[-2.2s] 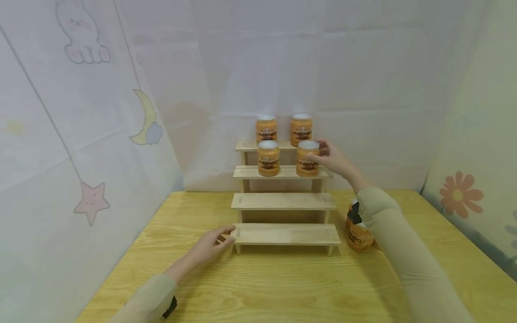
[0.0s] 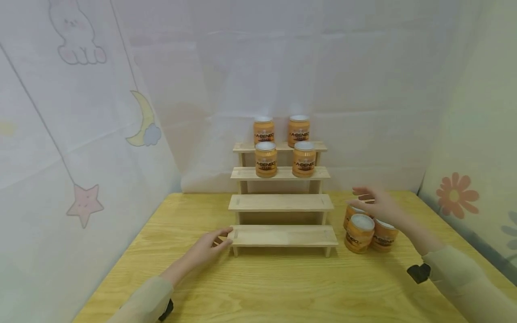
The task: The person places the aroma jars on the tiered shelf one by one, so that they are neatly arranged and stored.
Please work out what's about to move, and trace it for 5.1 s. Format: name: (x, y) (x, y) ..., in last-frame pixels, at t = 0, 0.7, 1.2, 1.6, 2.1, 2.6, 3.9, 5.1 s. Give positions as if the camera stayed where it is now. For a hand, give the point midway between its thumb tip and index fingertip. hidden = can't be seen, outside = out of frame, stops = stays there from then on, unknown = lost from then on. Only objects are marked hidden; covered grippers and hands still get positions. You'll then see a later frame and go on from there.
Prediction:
orange aroma jar with silver lid: (359, 234) (358, 235) (356, 237) (356, 237) (357, 238) (358, 243) (317, 200) (271, 192)
right hand: (345, 195) (350, 219) (349, 224) (349, 227) (348, 228) (349, 233) (309, 189) (263, 182)

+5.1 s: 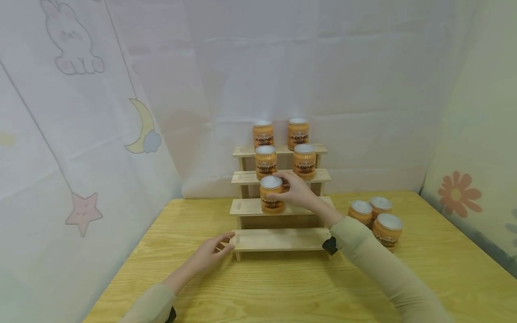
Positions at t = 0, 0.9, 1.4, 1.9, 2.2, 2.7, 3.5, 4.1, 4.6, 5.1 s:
orange aroma jar with silver lid: (386, 232) (386, 232) (386, 232) (386, 232) (386, 232) (386, 232) (385, 233) (383, 235) (378, 239) (372, 242)
right hand: (263, 185) (263, 185) (264, 184) (292, 192) (316, 194) (351, 207) (377, 222) (374, 226) (370, 231) (363, 230)

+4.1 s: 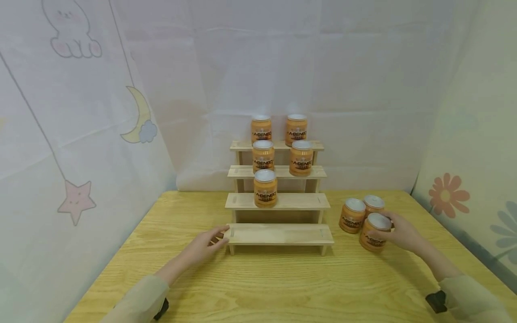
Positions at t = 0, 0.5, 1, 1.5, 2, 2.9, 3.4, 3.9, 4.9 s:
orange aroma jar with silver lid: (375, 232) (369, 236) (364, 239) (351, 210) (323, 190) (309, 190) stops
right hand: (367, 224) (362, 229) (356, 227) (345, 197) (314, 180) (299, 180) (297, 180) (297, 179) (328, 189)

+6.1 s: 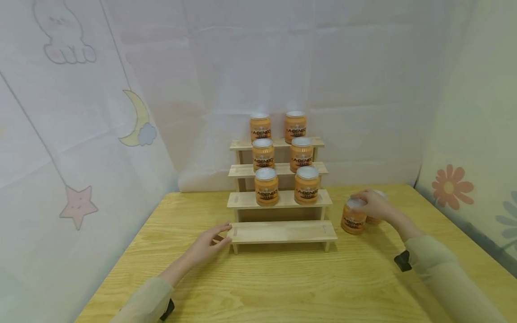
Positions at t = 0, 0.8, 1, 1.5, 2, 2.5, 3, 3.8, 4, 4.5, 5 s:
orange aroma jar with silver lid: (354, 216) (354, 217) (354, 219) (357, 222) (346, 212) (318, 217) (285, 221) (267, 223) stops
right hand: (343, 203) (345, 208) (346, 211) (349, 210) (338, 202) (308, 207) (275, 212) (258, 215) stops

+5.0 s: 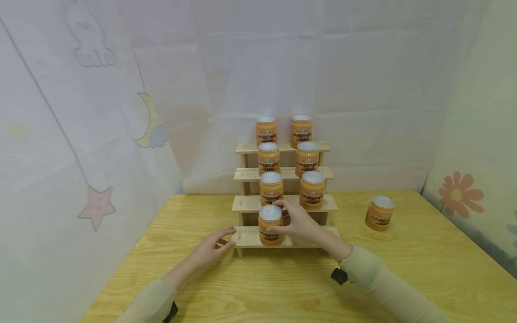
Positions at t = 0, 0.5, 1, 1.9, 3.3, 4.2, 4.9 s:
orange aroma jar with silver lid: (380, 214) (380, 214) (380, 214) (380, 214) (379, 218) (378, 222) (368, 222)
right hand: (263, 216) (270, 215) (300, 210) (353, 196) (372, 204) (371, 212) (359, 211)

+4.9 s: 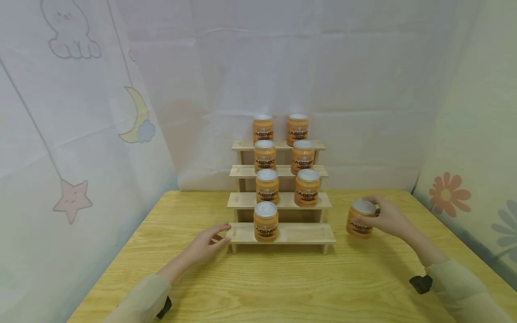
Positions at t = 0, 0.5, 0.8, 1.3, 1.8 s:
orange aroma jar with silver lid: (361, 219) (333, 221) (319, 224) (312, 222) (312, 222)
right hand: (353, 209) (325, 211) (310, 215) (304, 214) (304, 213)

